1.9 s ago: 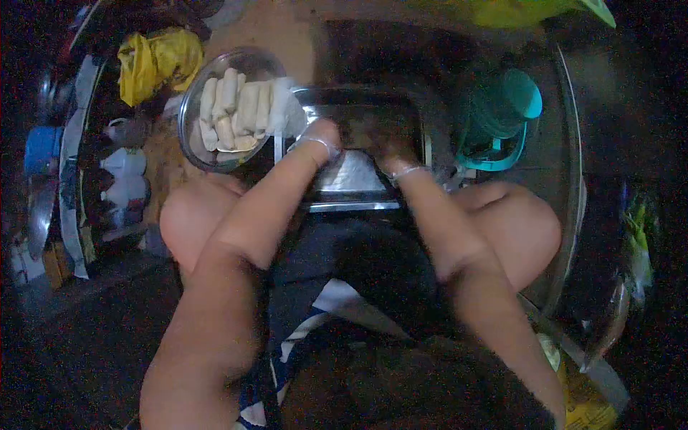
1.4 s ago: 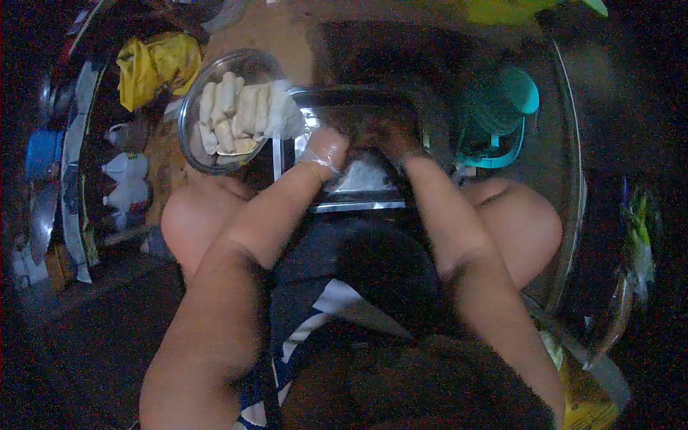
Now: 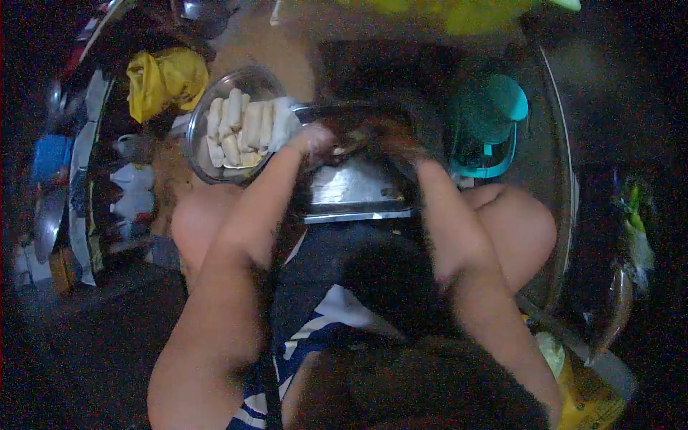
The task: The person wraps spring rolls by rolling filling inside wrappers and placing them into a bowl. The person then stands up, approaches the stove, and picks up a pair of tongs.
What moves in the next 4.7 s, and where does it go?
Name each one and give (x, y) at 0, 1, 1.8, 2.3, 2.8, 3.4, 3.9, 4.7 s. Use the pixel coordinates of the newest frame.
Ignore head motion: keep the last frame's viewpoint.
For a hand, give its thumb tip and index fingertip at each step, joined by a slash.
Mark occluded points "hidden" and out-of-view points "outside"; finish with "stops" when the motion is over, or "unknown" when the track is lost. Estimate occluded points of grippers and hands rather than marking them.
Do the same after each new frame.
spring roll: (348, 145) (278, 113) (239, 131) hidden hidden (214, 162) (214, 162) hidden
left hand: (343, 139)/(342, 136) (300, 127)/(290, 113) (242, 126)/(238, 127) (244, 132)/(238, 131) (272, 136)/(271, 135) (320, 190)/(319, 185) (304, 202)/(295, 204) (196, 288)/(196, 287)
right hand: (373, 146)/(367, 126) (369, 133)/(365, 137) (358, 127)/(361, 130) (353, 136)/(357, 135) (316, 173)/(342, 178) (335, 216)/(331, 204) (356, 247)/(358, 242) (364, 210)/(371, 205)

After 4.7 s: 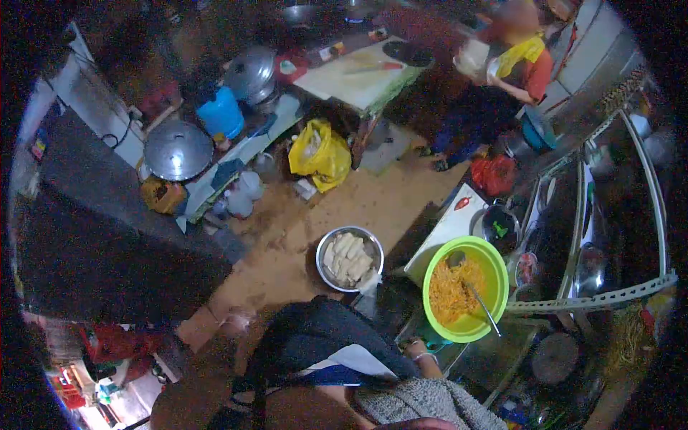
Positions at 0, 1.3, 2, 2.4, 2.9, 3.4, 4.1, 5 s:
left hand: (253, 315)/(248, 310) (263, 350)/(257, 348) (278, 356)/(273, 355) (253, 322)/(248, 322) (209, 217)/(205, 219) (227, 197)/(224, 200) (316, 130)/(310, 135) (400, 84)/(394, 87)
right hand: (400, 345)/(403, 344) (438, 312)/(439, 316) (428, 297)/(427, 299) (408, 271)/(407, 273) (353, 229)/(357, 231) (372, 231)/(374, 234) (429, 135)/(428, 139) (403, 69)/(400, 68)

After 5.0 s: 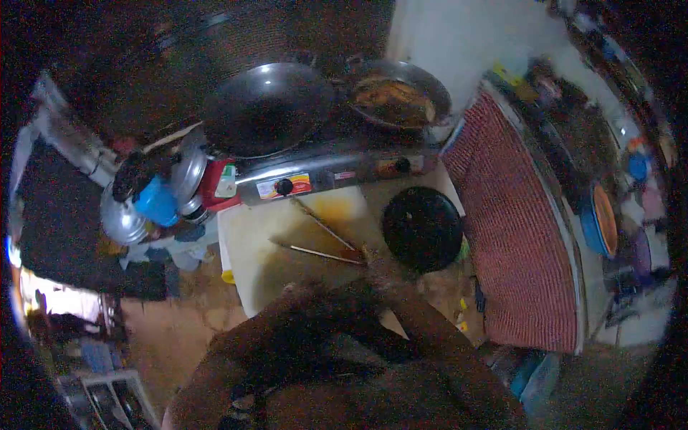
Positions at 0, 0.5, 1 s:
metal tongs with red handle: (328, 242) (296, 252) (265, 255)
left hand: (323, 297)/(319, 291) (311, 282)/(317, 284) (289, 299)/(282, 284)
right hand: (363, 263)/(366, 253) (318, 292)/(316, 284) (367, 278)/(367, 274)

